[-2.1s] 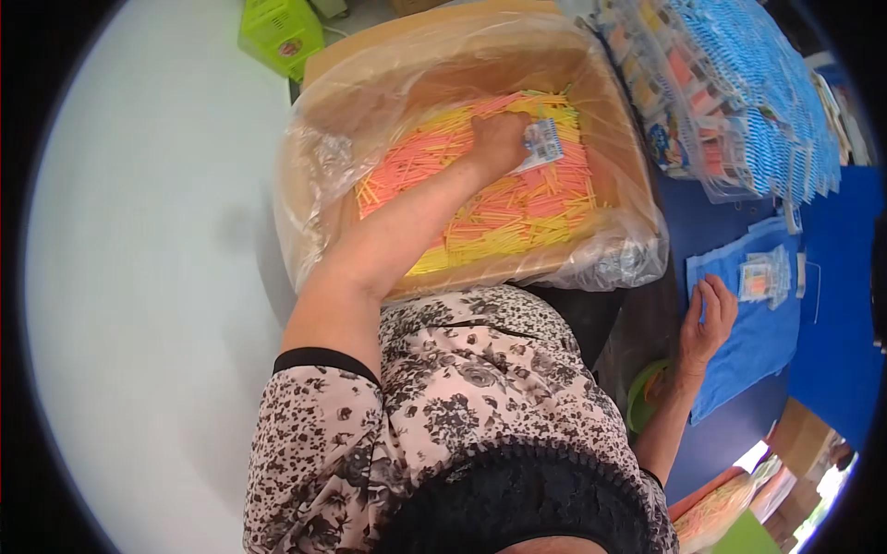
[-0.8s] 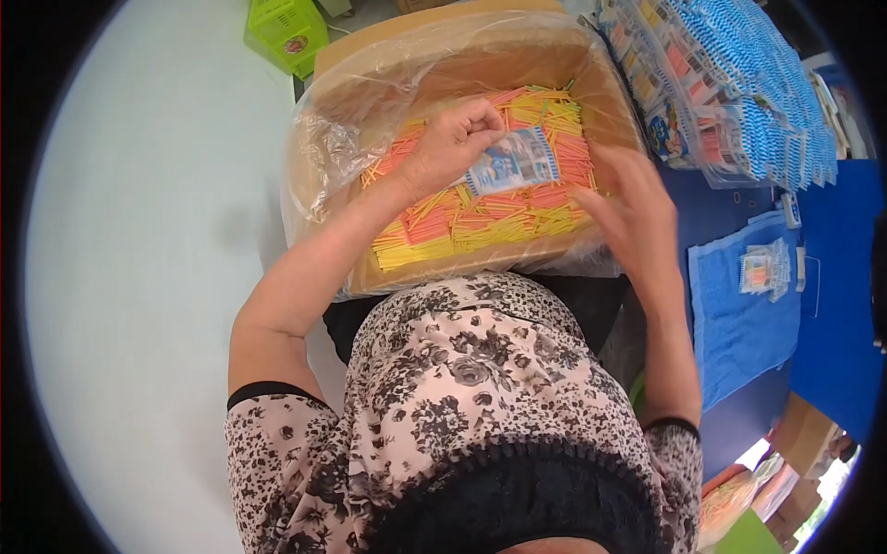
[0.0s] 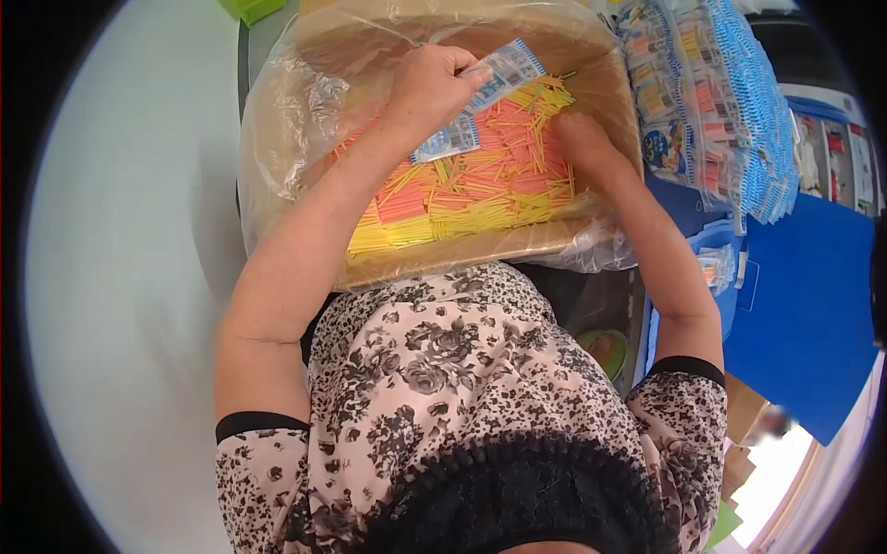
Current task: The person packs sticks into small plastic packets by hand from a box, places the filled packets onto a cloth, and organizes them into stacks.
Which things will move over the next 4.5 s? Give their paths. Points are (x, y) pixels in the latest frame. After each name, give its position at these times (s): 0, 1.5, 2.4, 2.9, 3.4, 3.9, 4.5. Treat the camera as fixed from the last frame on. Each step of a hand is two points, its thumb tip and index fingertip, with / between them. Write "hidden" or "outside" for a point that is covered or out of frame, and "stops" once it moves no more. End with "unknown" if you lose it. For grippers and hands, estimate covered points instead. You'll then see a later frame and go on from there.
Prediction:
small blue-edged plastic packet: (499, 75) (525, 113) (538, 133) (541, 142) (547, 168) (544, 178) (537, 117)
bundle of pink and yellow sticks: hidden (517, 65) (533, 89) (537, 90) (550, 117) (549, 169) (547, 216)
left hand: (488, 77)/(480, 79) (514, 107)/(515, 105) (524, 123)/(526, 124) (528, 132)/(534, 127) (533, 155)/(536, 152) (530, 163)/(532, 157) (535, 114)/(535, 127)
right hand: (554, 136)/(558, 136) (542, 111)/(540, 101) (554, 104)/(556, 109) (550, 112)/(551, 118) (568, 98)/(558, 109) (523, 115)/(540, 128) (526, 204)/(542, 206)

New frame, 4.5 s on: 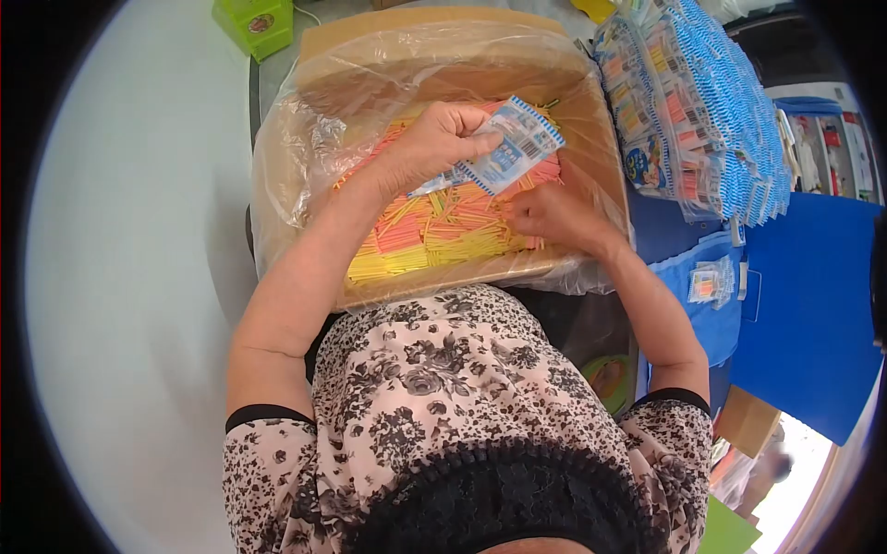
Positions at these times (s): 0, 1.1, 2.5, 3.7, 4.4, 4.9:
small blue-edged plastic packet: (510, 145) (523, 165) (519, 173) (707, 280) stops
bundle of pink and yellow sticks: (534, 240) (543, 217) (575, 152) hidden hidden hidden
left hand: (507, 143)/(509, 155) (513, 166)/(517, 166) (510, 176)/(517, 169) (501, 176)/(504, 169) (422, 160)/(423, 142) (435, 134)/(436, 128)
right hand: (513, 229)/(529, 230) (528, 218)/(537, 217) (560, 127)/(576, 145) (721, 283)/(726, 274) (678, 270)/(684, 260) (530, 188)/(527, 180)

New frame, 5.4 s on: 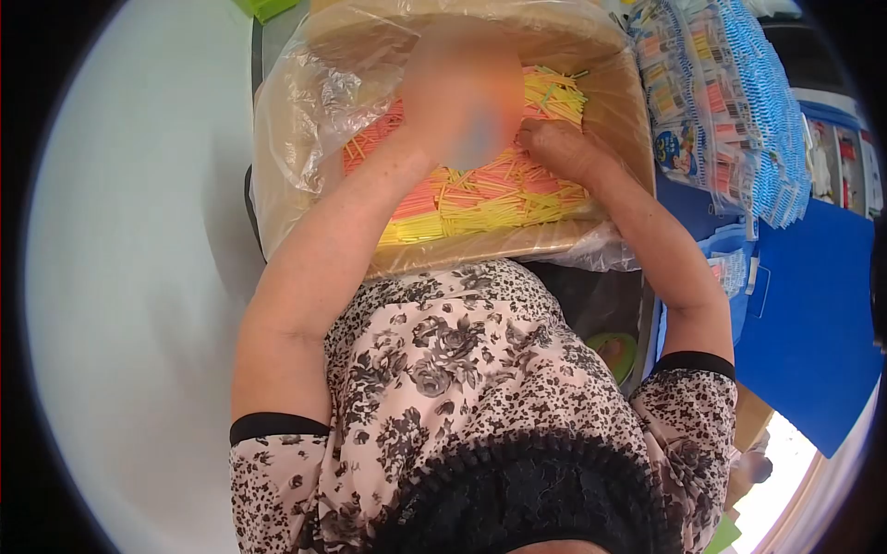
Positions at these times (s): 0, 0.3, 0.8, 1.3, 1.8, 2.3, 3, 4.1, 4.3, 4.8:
bundle of pink sticks: hidden hidden (530, 124) (520, 102) (473, 74) (472, 72) (489, 83) (544, 107) (554, 113) (550, 168)
left hand: (470, 107)/(464, 88) (525, 125)/(519, 109) (543, 126)/(540, 140) (542, 104)/(544, 125) (485, 52)/(497, 66) (492, 61)/(503, 72) (508, 86)/(515, 97) (547, 146)/(547, 128) (485, 150)/(491, 128) (482, 140)/(475, 120)
right hand: (535, 148)/(533, 143) (545, 117)/(548, 123) (555, 102)/(541, 102) (543, 84)/(526, 84) (509, 130)/(511, 147) (535, 137)/(540, 138) (541, 114)/(544, 118) (508, 90)/(518, 97) (565, 79)/(569, 105) (544, 130)/(561, 147)

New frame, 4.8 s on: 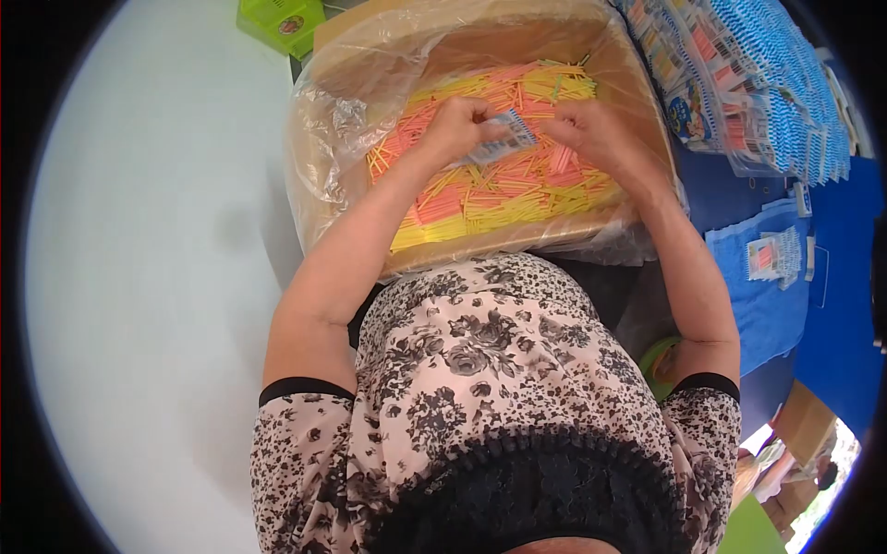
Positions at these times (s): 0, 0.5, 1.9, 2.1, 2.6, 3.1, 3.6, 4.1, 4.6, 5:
small blue-edged plastic packet: (502, 137) (524, 127) (547, 130) (624, 161) (767, 252) (763, 246) stops
small blue-edged plastic packet: hidden hidden hidden hidden hidden (489, 108) (507, 105) (530, 150) (541, 169) (550, 122)
bundle of pink sticks: hidden hidden hidden hidden hidden hidden hidden (571, 104) (550, 99) (597, 93)
left hand: (499, 141)/(491, 124) (528, 121)/(528, 123) (540, 129)/(546, 133) (530, 136)/(533, 132) (461, 148)/(461, 117) (479, 107)/(475, 101) (497, 88)/(495, 87) (533, 134)/(533, 134) (550, 152)/(550, 147) (551, 110)/(553, 119)
right hand: (548, 120)/(570, 135) (550, 128)/(567, 145) (559, 114)/(566, 112) (654, 177)/(658, 155) (788, 246)/(805, 243) (641, 138)/(636, 123) (579, 128)/(579, 126) (570, 118)/(573, 117) (535, 91)/(538, 96) (585, 61)/(599, 77)

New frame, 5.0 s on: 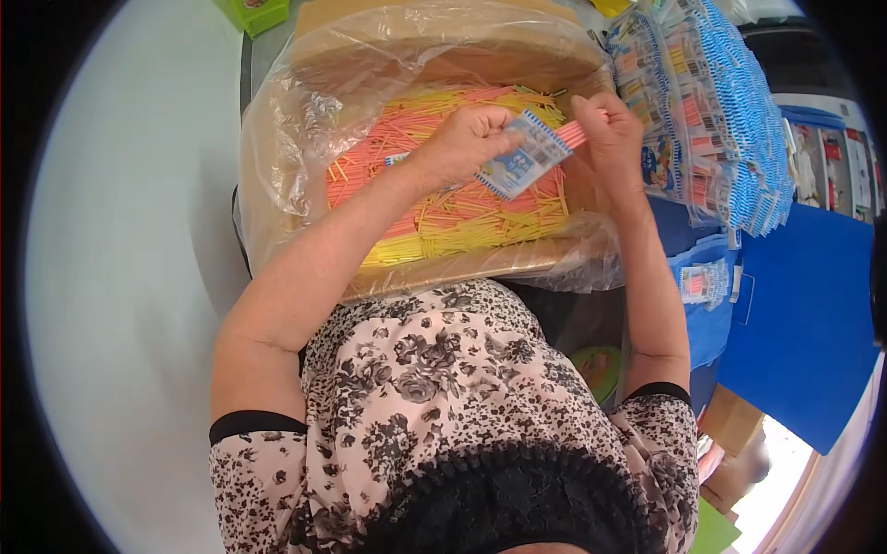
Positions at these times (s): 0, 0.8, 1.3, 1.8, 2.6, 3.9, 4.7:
small blue-edged plastic packet: (524, 155) (518, 178) (527, 166) (510, 113) (621, 228) (707, 291) hidden
bundle of pink sticks: (574, 133) (566, 166) hidden hidden hidden hidden hidden
left hand: (527, 143)/(526, 151) (522, 171)/(523, 169) (525, 151)/(526, 161) (506, 96)/(512, 103) (526, 199)/(538, 182) (678, 278)/(713, 269) (702, 310)/(717, 280)
right hand: (570, 101)/(580, 119) (559, 127)/(569, 145) (554, 125)/(552, 109) (546, 124)/(540, 125) (633, 238)/(640, 223) (727, 278)/(724, 277) (697, 309)/(722, 295)

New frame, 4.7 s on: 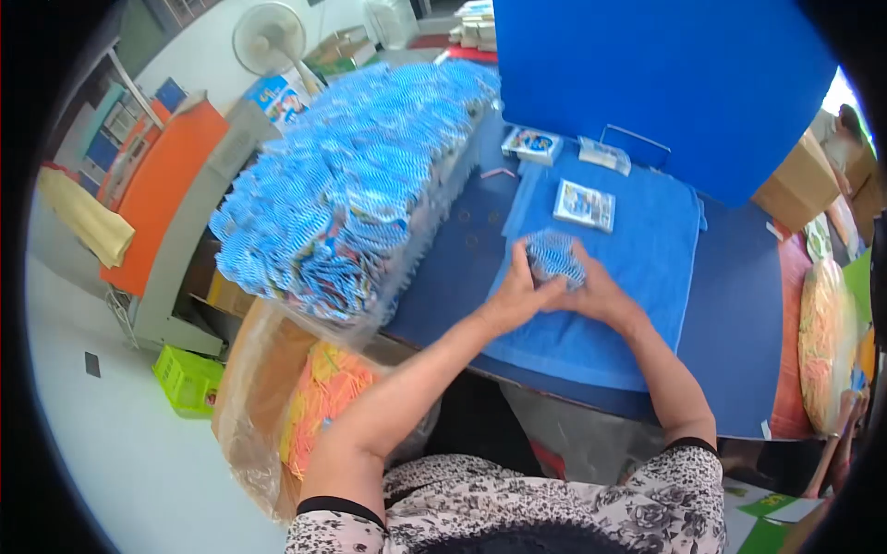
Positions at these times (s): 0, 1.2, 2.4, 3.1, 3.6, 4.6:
stack of filled blue-edged packets: (554, 260) (553, 254) (396, 16) (346, 74) (335, 80) hidden
left hand: (560, 281)/(538, 236) (385, 57)/(375, 53) (358, 81)/(350, 97) (351, 86)/(348, 94) (347, 74)/(336, 64) (168, 355)/(117, 264)
right hand: (547, 295)/(560, 234) (556, 285)/(556, 255) (406, 34)/(421, 17) (357, 90)/(371, 73) (365, 87)/(372, 83) (291, 86)/(286, 79)

